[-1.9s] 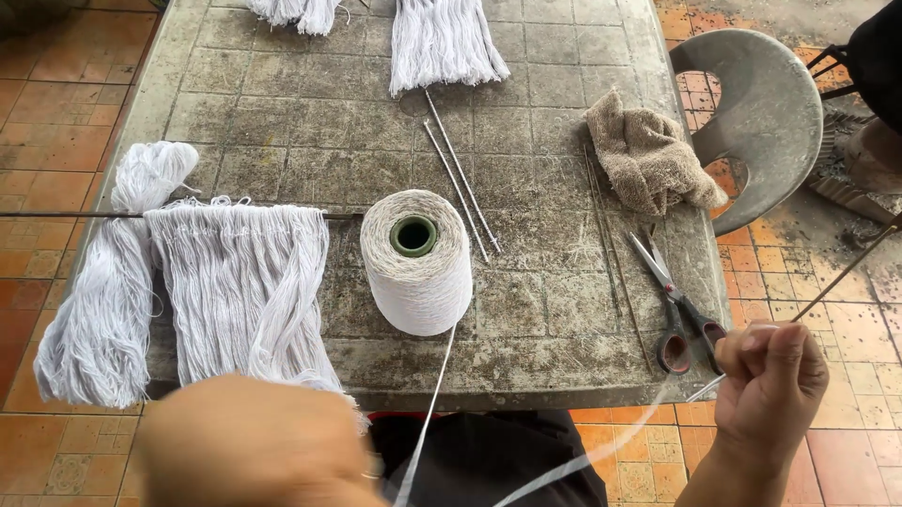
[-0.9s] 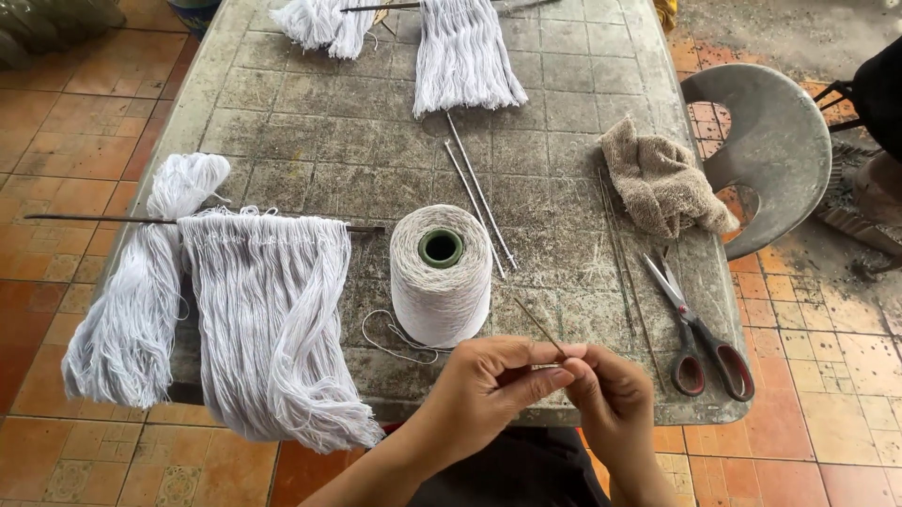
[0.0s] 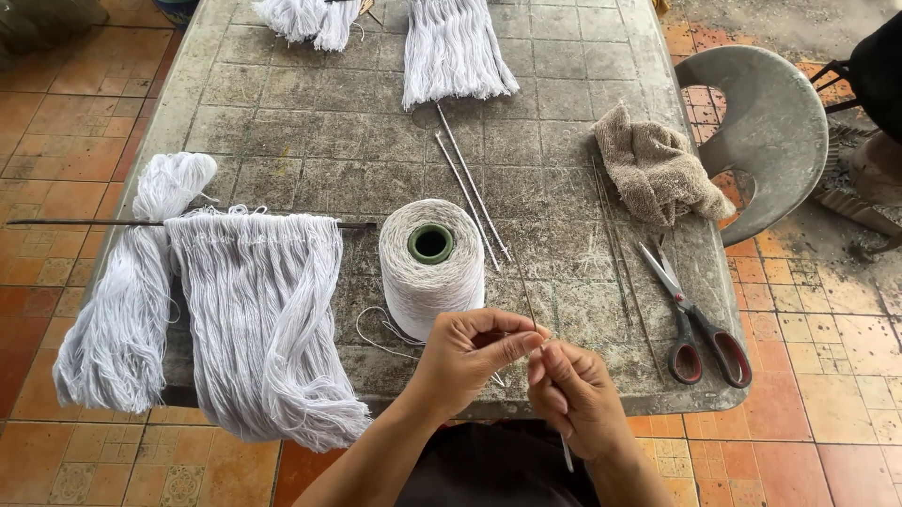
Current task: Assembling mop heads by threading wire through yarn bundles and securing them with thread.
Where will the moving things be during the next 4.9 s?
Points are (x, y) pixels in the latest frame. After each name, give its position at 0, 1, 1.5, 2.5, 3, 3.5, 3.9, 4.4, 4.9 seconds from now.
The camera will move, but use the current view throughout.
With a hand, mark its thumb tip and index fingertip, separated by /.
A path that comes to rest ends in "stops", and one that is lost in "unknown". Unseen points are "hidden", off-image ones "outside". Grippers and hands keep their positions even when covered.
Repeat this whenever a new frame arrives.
left hand: (537, 343)/(540, 333) (528, 328)/(536, 322) (534, 332)/(538, 326) (543, 345)/(552, 346) (541, 340)/(513, 344) (529, 334)/(499, 345) (531, 334)/(494, 346) (548, 341)/(517, 346) (540, 341)/(544, 341)
right hand: (550, 349)/(531, 381) (547, 341)/(527, 365) (534, 354)/(536, 354) (549, 358)/(542, 389) (539, 362)/(531, 390) (541, 363)/(537, 396) (546, 366)/(542, 399) (535, 359)/(541, 371) (546, 350)/(514, 350)

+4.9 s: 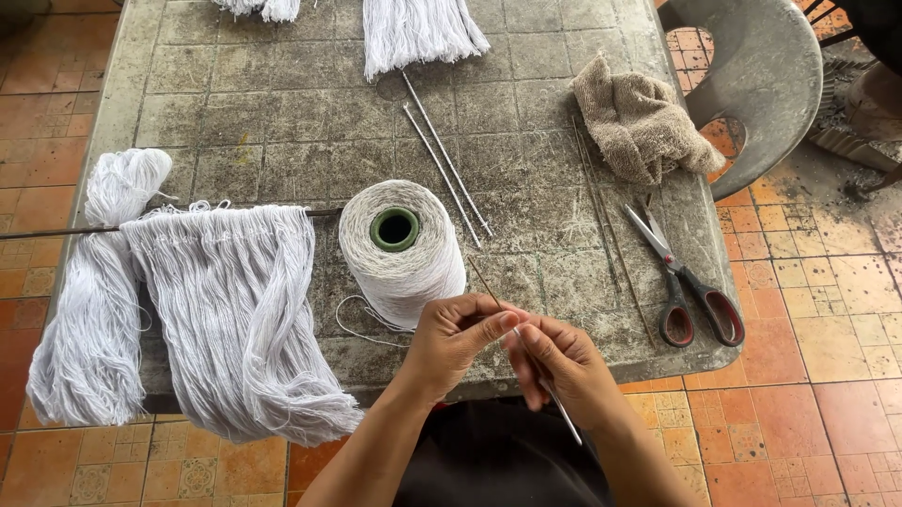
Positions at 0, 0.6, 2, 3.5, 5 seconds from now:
thin wire rod wrapped in white thread: (524, 348) (522, 351) (460, 330) (619, 358) (634, 325)
cone of white thread: (402, 252) (402, 252) (374, 235) (355, 220) (355, 220)
left hand: (516, 320)/(521, 318) (514, 314)/(478, 326) (451, 292)/(460, 297) (540, 307)/(537, 302) (539, 300)/(534, 316)
right hand: (525, 328)/(494, 329) (518, 330)/(503, 357) (446, 312)/(438, 335) (558, 358)/(542, 347) (565, 323)/(569, 337)

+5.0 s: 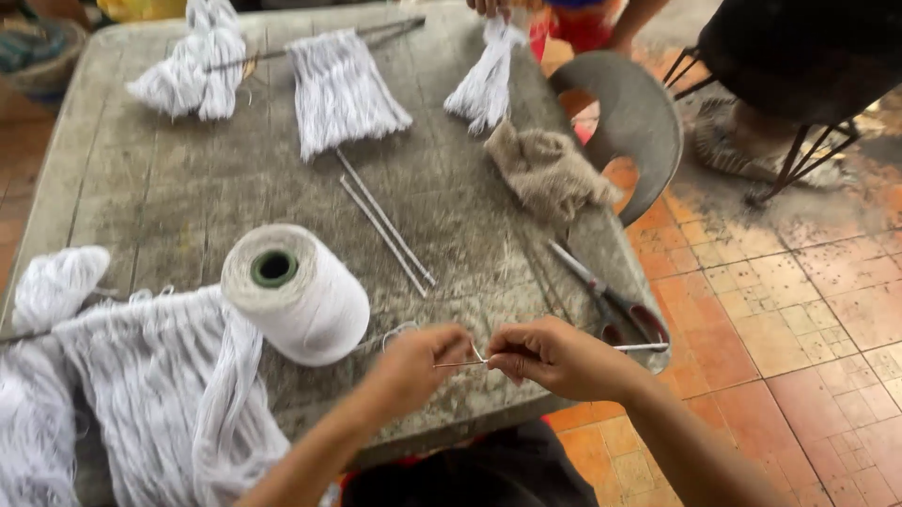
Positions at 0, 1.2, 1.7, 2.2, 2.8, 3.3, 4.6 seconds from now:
left hand: (470, 348)/(468, 364) (438, 343)/(444, 348) (442, 372)/(446, 390) (460, 426)/(460, 440) (457, 420)/(458, 436) (456, 418)/(460, 434) (440, 367)/(444, 383)
right hand: (491, 365)/(498, 377) (483, 385)/(481, 396) (480, 380)/(468, 392) (485, 375)/(480, 390) (486, 371)/(484, 381) (482, 375)/(494, 386) (477, 395)/(466, 404)

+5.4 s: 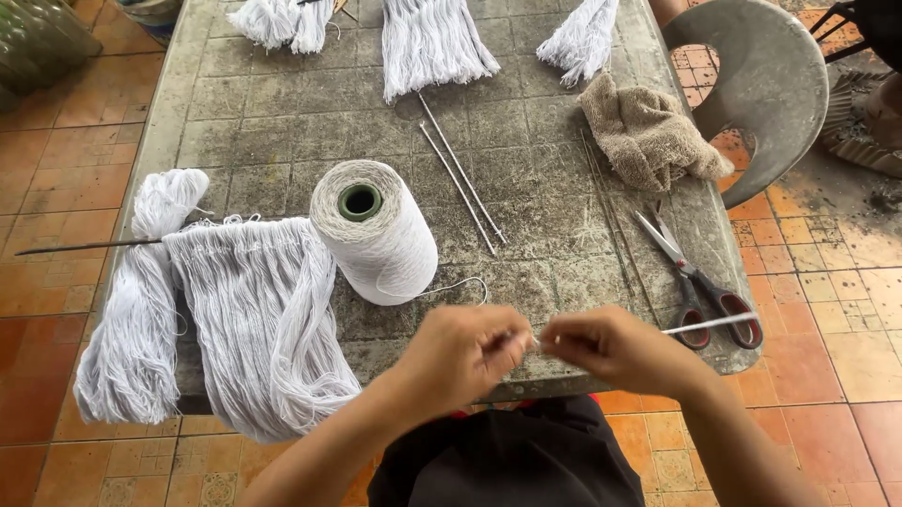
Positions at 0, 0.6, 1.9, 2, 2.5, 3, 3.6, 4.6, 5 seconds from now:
thin wire rod wrapped in white thread: (634, 335) (633, 348) (649, 331) (654, 323) (636, 337) (651, 331) (658, 330) (639, 354) (621, 361)
left hand: (524, 345)/(524, 352) (521, 328)/(525, 342) (524, 348)/(529, 353) (537, 372)/(541, 374) (534, 350)/(541, 351) (532, 309)/(522, 326) (544, 366)/(532, 370) (535, 308)/(521, 325) (522, 303)/(509, 326)
right hand: (548, 357)/(543, 364) (558, 372)/(548, 386) (547, 358)/(558, 368) (562, 332)/(567, 342) (558, 357)/(560, 366) (560, 343)/(534, 340) (562, 330)/(547, 339) (554, 345)/(548, 355) (588, 328)/(572, 306)

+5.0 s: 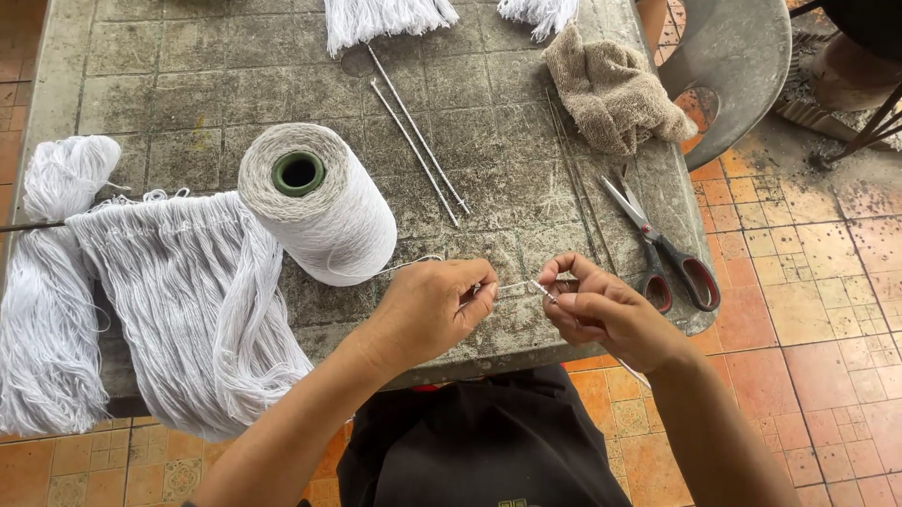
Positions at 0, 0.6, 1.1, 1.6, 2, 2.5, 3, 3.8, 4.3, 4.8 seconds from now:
thin wire rod wrapped in white thread: (595, 335) (595, 342) (592, 338) (588, 328) (589, 333) (602, 315) (597, 312) (610, 315) (621, 309) (630, 307)
left hand: (493, 279)/(479, 303) (508, 296)/(494, 315) (503, 293)/(488, 316) (500, 295)/(484, 317) (490, 285)/(483, 310) (484, 288)/(488, 303) (480, 285)/(485, 303) (486, 287)/(490, 301) (514, 318)/(511, 326) (514, 337)/(499, 347)
right hand: (562, 302)/(545, 279) (560, 295)/(554, 286) (564, 293)/(552, 272) (551, 289)/(553, 275) (559, 289)/(553, 267) (555, 283)/(563, 274) (547, 283)/(546, 284) (543, 292)/(534, 293) (543, 292)/(528, 298) (538, 311)/(539, 322)

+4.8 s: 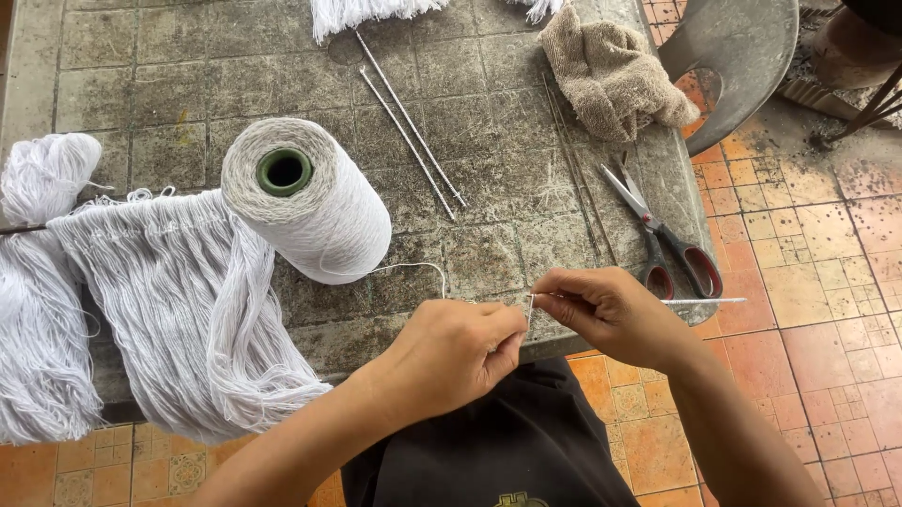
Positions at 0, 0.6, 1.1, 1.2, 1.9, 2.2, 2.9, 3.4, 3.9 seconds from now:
thin wire rod wrapped in white thread: (634, 300) (628, 307) (623, 319) (612, 318) (599, 310) (587, 321) (571, 328) (565, 331) (568, 336)
left hand: (514, 334)/(499, 344) (535, 350)/(532, 359) (510, 313)/(514, 315) (507, 314)/(510, 313) (481, 285)/(487, 288) (494, 294)/(503, 298) (486, 297)/(495, 309) (480, 297)/(493, 308) (492, 303)/(501, 314)
right hand: (539, 305)/(540, 316) (529, 295)/(524, 309) (532, 310)/(530, 311) (524, 308)/(526, 295) (509, 292)/(509, 286) (529, 276)/(521, 283) (513, 283)/(502, 277) (510, 281)/(502, 282) (514, 281)/(505, 285)

